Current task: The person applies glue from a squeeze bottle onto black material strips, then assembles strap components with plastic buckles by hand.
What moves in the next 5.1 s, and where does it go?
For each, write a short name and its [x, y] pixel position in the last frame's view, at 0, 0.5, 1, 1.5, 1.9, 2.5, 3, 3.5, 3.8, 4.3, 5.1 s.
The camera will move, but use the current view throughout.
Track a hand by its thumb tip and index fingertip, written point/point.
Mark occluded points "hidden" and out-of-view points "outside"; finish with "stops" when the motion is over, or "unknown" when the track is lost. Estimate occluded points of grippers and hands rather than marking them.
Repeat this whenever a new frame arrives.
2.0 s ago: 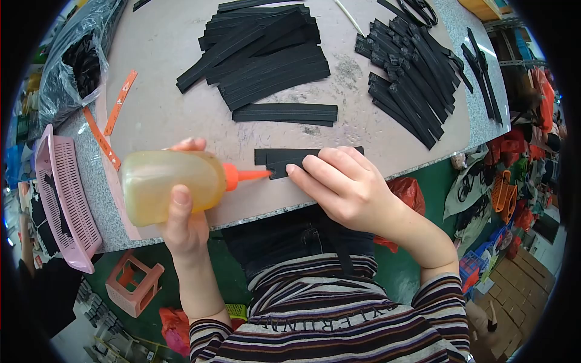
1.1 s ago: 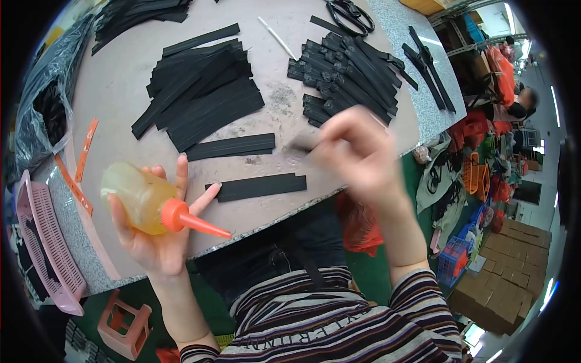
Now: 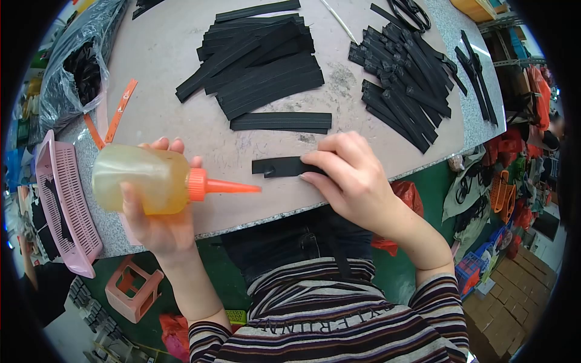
glue squeeze bottle with orange nozzle: [150, 181] [182, 169] [170, 175] [165, 179] [124, 198] [131, 209] [173, 193] [168, 191] [141, 195] [189, 159] [174, 193]
bunch of black strips: [271, 86] [271, 86] [271, 86] [271, 86] [271, 86] [281, 126] [296, 150] stops
black strip: [295, 168] [383, 115] hidden hidden hidden hidden hidden hidden hidden hidden hidden
black strip: [277, 162] [277, 162] [277, 162] [277, 162] [387, 104] hidden hidden hidden hidden hidden hidden
black strip: hidden hidden hidden hidden hidden hidden [276, 171] [276, 171] [279, 168] [286, 186] hidden
left hand: [119, 191]/[145, 144] [135, 175]/[173, 134] [161, 175]/[158, 136] [148, 180]/[150, 141] [102, 209]/[114, 167] [108, 224]/[118, 175] [171, 197]/[161, 148] [160, 196]/[157, 149] [115, 207]/[128, 158] [141, 160]/[181, 127] [182, 199]/[166, 146]
right hand: [313, 178]/[314, 162] [398, 126]/[400, 122] [304, 189]/[287, 167] [299, 186]/[287, 167] [398, 99]/[407, 96] [282, 183]/[261, 123] [300, 191]/[291, 163] [304, 177]/[292, 160] [303, 174]/[293, 159] [303, 172]/[300, 167] [307, 184]/[289, 162]

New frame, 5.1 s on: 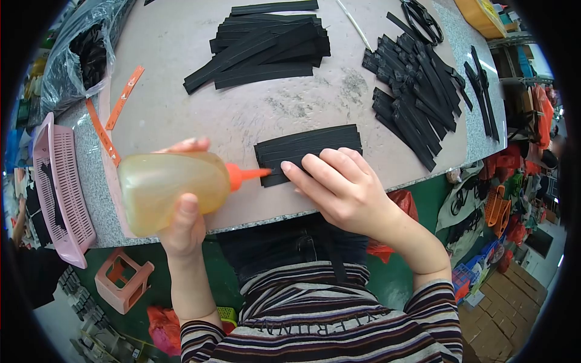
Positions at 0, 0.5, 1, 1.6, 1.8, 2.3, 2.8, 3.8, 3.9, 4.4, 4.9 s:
glue squeeze bottle with orange nozzle: [177, 189] [138, 189] [184, 151] [153, 176] [176, 175] [165, 178] [183, 150] [173, 158] [164, 163] [138, 166] [190, 141]
black strip: hidden hidden hidden hidden hidden hidden hidden [278, 156] [278, 156] [284, 153] [296, 171]
left hand: [186, 196]/[171, 138] [122, 205]/[133, 144] [135, 154]/[191, 116] [130, 181]/[142, 137] [170, 177]/[164, 131] [151, 181]/[154, 135] [136, 151]/[179, 115] [163, 154]/[167, 120] [155, 155]/[160, 121] [110, 171]/[130, 130] [142, 140]/[188, 106]
right hand: [312, 188]/[296, 165] [314, 178]/[309, 159] [309, 174]/[310, 165] [345, 172]/[337, 154] [315, 180]/[299, 163] [316, 176]/[303, 159] [416, 130]/[420, 123] [310, 178]/[294, 156] [310, 177]/[296, 156] [305, 161]/[294, 138] [312, 175]/[304, 160]

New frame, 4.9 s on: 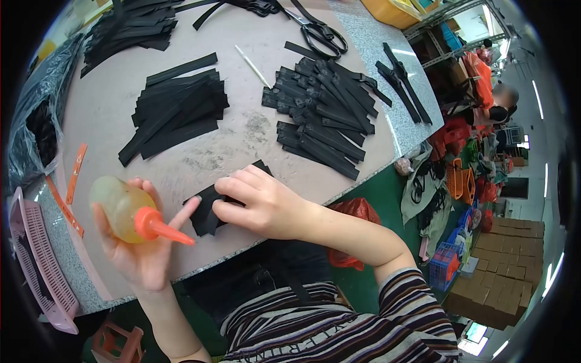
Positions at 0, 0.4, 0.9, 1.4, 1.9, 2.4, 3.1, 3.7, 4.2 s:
glue squeeze bottle with orange nozzle: [127, 211] [131, 208] [115, 239] [117, 236] [125, 209] [107, 235] [90, 237] [130, 200] [110, 231]
black strip: [221, 216] [376, 86] hidden hidden hidden hidden hidden hidden hidden
black strip: hidden hidden hidden hidden hidden hidden [204, 202] [248, 188] hidden
left hand: [94, 215]/[119, 184] [97, 210]/[122, 180] [107, 237]/[102, 205] [111, 238]/[103, 205] [91, 211]/[117, 181] [93, 239]/[90, 201] [77, 239]/[80, 206] [97, 199]/[124, 172] [99, 231]/[94, 196]
right hand: [234, 217]/[223, 206] [374, 75]/[369, 67] [236, 218]/[208, 207] [235, 217]/[212, 204] [244, 196]/[242, 192] [247, 211]/[234, 197] [228, 203]/[212, 192] [253, 185]/[249, 180] [242, 217]/[227, 201]

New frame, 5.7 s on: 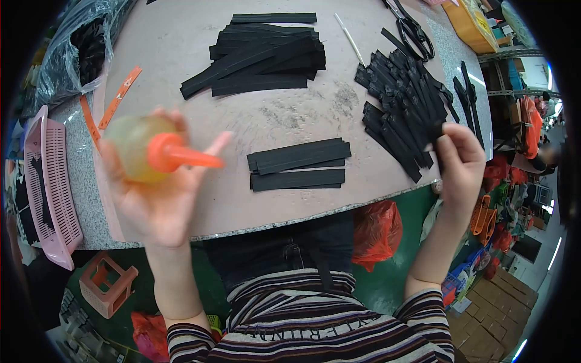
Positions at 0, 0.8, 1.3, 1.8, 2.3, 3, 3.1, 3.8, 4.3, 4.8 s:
glue squeeze bottle with orange nozzle: [145, 149] [164, 173] [188, 140] [127, 163] [157, 162] [184, 137] [191, 136] [161, 163] [157, 161] [182, 151]
black strip: hidden hidden hidden hidden [267, 160] [289, 169] [307, 168] hidden hidden hidden
black strip: hidden hidden hidden hidden hidden hidden hidden [273, 163] [273, 163] [313, 166]
left hand: [97, 154]/[136, 116] [149, 171]/[149, 132] [146, 135]/[191, 107] [103, 167]/[125, 125] [155, 153]/[156, 121] [132, 131]/[185, 99] [149, 130]/[192, 101] [157, 157]/[154, 117] [142, 156]/[146, 122] [139, 149]/[183, 112]
right hand: [433, 140]/[435, 126] [301, 182]/[286, 165] [338, 164]/[343, 163] [368, 149]/[367, 135] [288, 183]/[273, 166] [301, 162]/[301, 160] [330, 159]/[332, 159] [293, 183]/[280, 165] [296, 179]/[282, 164] [338, 159]/[343, 152]

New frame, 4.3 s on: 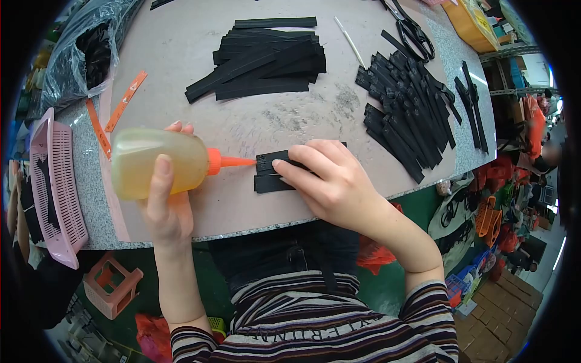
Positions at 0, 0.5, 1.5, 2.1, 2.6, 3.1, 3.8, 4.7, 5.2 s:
glue squeeze bottle with orange nozzle: [163, 162] [187, 153] [173, 178] [183, 158] [199, 154] [136, 170] [164, 166] [140, 180] [173, 171]
black strip: [275, 165] [315, 167] hidden hidden hidden hidden hidden hidden hidden
black strip: hidden hidden [296, 166] [296, 166] [296, 166] [296, 166] [283, 165] [433, 149] hidden
left hand: [149, 158]/[152, 125] [145, 150]/[188, 115] [179, 183]/[175, 141] [142, 153]/[181, 126] [154, 147]/[201, 121] [111, 177]/[133, 132] [152, 161]/[159, 129] [116, 184]/[140, 144] [135, 173]/[175, 134]
right hand: [299, 181]/[285, 165] [339, 160]/[344, 153] [304, 203]/[289, 183] [299, 188]/[305, 176] [300, 194]/[304, 181] [376, 159]/[377, 144] [293, 183]/[290, 164] [420, 143]/[428, 139] [385, 183]/[391, 178]

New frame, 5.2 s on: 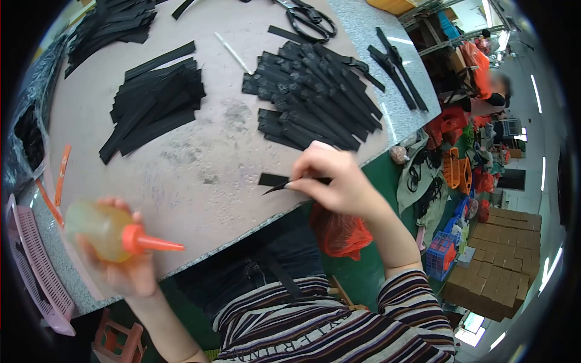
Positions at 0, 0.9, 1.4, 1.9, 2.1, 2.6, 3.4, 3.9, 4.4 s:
glue squeeze bottle with orange nozzle: [104, 231] [137, 192] [170, 168] [81, 227] [83, 248] [86, 257] [59, 249] [69, 247] [39, 235]
black strap with plastic buckle: [360, 66] [360, 66] [360, 66] [360, 66] [360, 66] [364, 60] [320, 37] [266, 112] [227, 203]
black strip: [289, 182] [264, 181] [265, 182] [277, 186] [377, 101] hidden hidden hidden hidden
left hand: [78, 241]/[97, 199] [123, 194]/[125, 151] [179, 161]/[167, 132] [61, 239]/[73, 195] [70, 259]/[75, 218] [74, 266]/[79, 228] [46, 258]/[54, 216] [53, 254]/[67, 211] [130, 249]/[82, 203]
right hand: [297, 184]/[299, 177] [276, 210]/[266, 193] [271, 205]/[259, 187] [277, 182]/[283, 170] [367, 93]/[370, 90] [367, 68]/[368, 53] [360, 37]/[324, 46] [309, 108]/[295, 111] [257, 225]/[260, 187]

